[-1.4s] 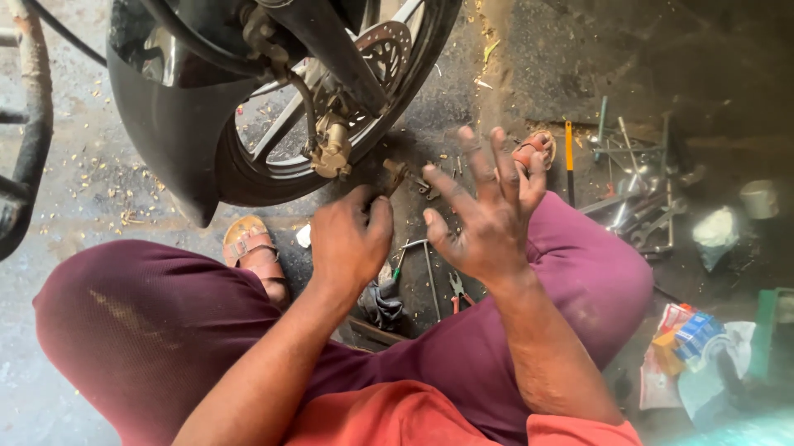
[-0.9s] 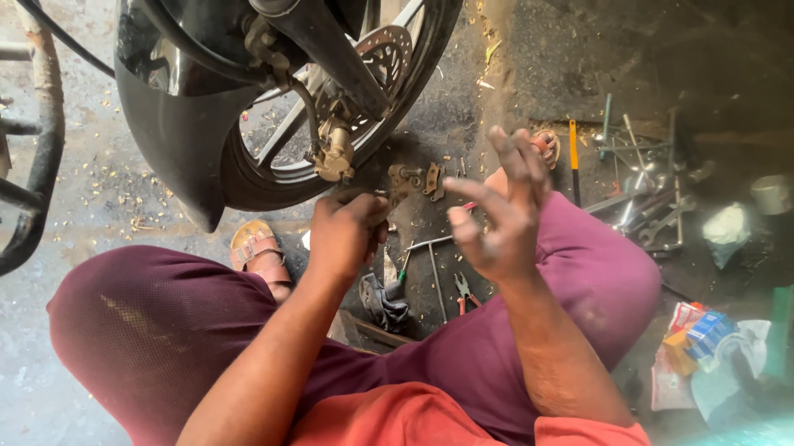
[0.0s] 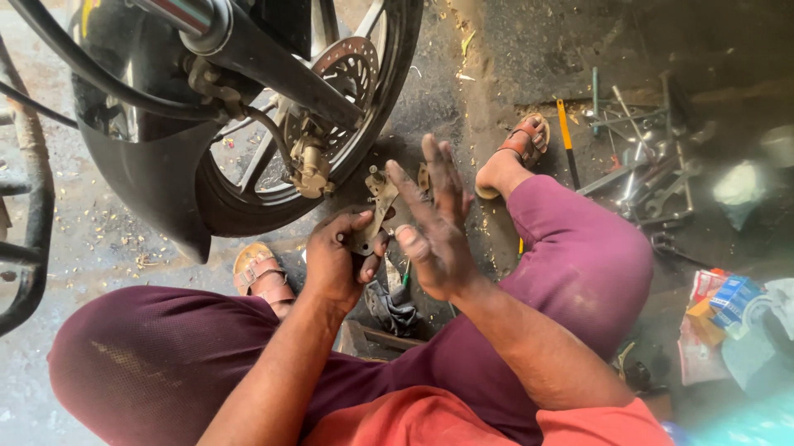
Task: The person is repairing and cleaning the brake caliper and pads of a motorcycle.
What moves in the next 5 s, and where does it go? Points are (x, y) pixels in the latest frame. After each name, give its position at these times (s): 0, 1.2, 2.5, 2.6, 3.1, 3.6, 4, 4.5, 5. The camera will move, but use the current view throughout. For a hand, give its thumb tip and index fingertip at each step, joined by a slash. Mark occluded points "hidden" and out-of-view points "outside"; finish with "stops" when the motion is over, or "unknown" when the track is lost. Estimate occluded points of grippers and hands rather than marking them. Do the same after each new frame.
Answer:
metal caliper bracket with slide pins: (377, 208) (335, 185) (323, 179) (317, 180) (351, 207) (342, 196) (302, 180) (314, 185) (332, 193)
left hand: (360, 213)/(382, 213) (341, 195)/(336, 180) (334, 187)/(326, 174) (326, 186)/(334, 182) (333, 190)/(353, 194) (325, 188)/(341, 175) (305, 184)/(311, 166) (332, 192)/(327, 170) (344, 201)/(353, 181)
right hand: (404, 231)/(393, 167) (397, 218)/(383, 193) (387, 234)/(371, 196) (391, 228)/(378, 186) (382, 243)/(367, 197) (385, 270)/(353, 211) (385, 268)/(374, 209) (405, 253)/(375, 214) (400, 267)/(366, 232)

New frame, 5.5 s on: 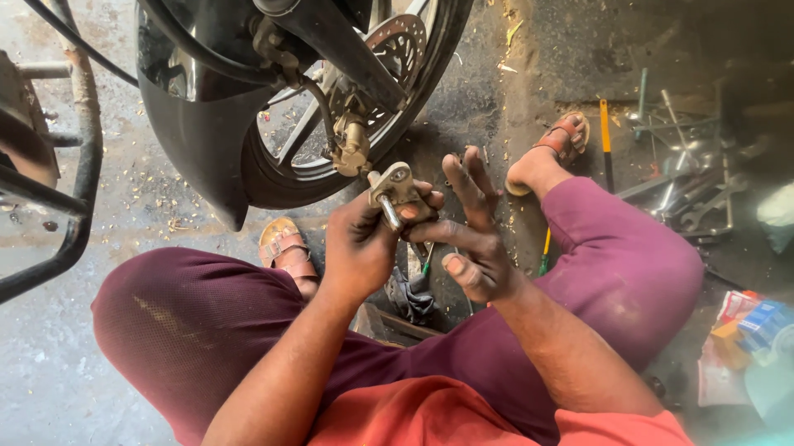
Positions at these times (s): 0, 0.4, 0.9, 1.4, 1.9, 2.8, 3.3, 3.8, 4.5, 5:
metal caliper bracket with slide pins: (397, 192) (382, 187) (366, 183) (360, 178) (366, 176) (377, 175) (375, 172) (438, 218) (460, 156) (451, 170)
gold brake caliper on hose: (351, 146) (351, 146) (351, 146) (351, 146) (351, 146) (351, 146) (351, 146) (351, 146) (361, 163) (394, 182)
grey cleaning rag: (411, 296) (411, 296) (411, 296) (411, 296) (411, 296) (411, 296) (410, 248) (414, 267) stops
left hand: (412, 205)/(423, 191) (397, 198)/(404, 177) (359, 183)/(374, 165) (355, 178)/(367, 159) (363, 179)/(374, 161) (384, 179)/(385, 165) (392, 187)/(396, 182) (445, 229)/(442, 228) (388, 172)/(348, 161) (409, 201)/(414, 158)
right hand: (450, 259)/(413, 236) (508, 228)/(437, 237) (408, 276)/(415, 191) (422, 281)/(400, 211) (454, 243)/(413, 202) (411, 238)/(421, 236) (400, 250)/(409, 230) (440, 234)/(426, 219) (462, 179)/(468, 143) (451, 191)/(462, 152)

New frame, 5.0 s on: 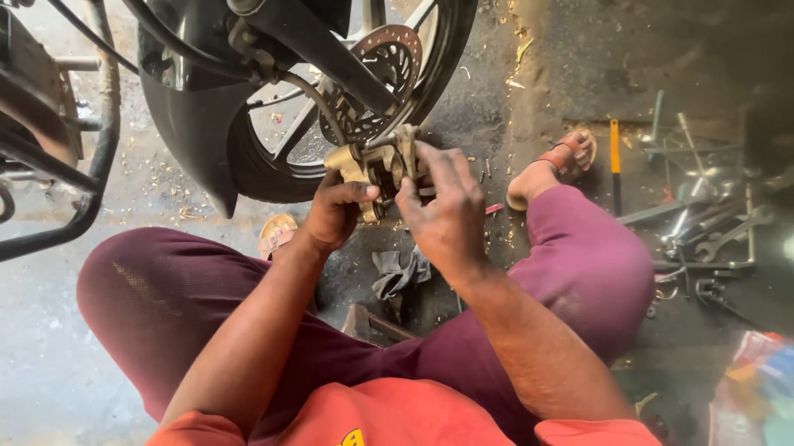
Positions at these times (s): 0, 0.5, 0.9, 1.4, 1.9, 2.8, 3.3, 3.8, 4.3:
metal caliper bracket with slide pins: (406, 159) (395, 167) (398, 164) (391, 165) (382, 172) (370, 176) (362, 174) (363, 178) (369, 158)
left hand: (372, 192)/(384, 152) (371, 188)/(373, 152) (374, 192)/(374, 154) (380, 196)/(365, 142) (361, 177)/(381, 150) (322, 143)/(367, 142) (377, 200)/(325, 129) (371, 203)/(340, 142) (377, 184)/(321, 136)
right hand: (407, 181)/(415, 140) (397, 191)/(402, 150) (400, 184)/(408, 147) (391, 189)/(397, 149) (396, 230)/(382, 151) (377, 221)/(367, 133) (378, 228)/(365, 140) (371, 229)/(360, 146) (393, 209)/(381, 157)

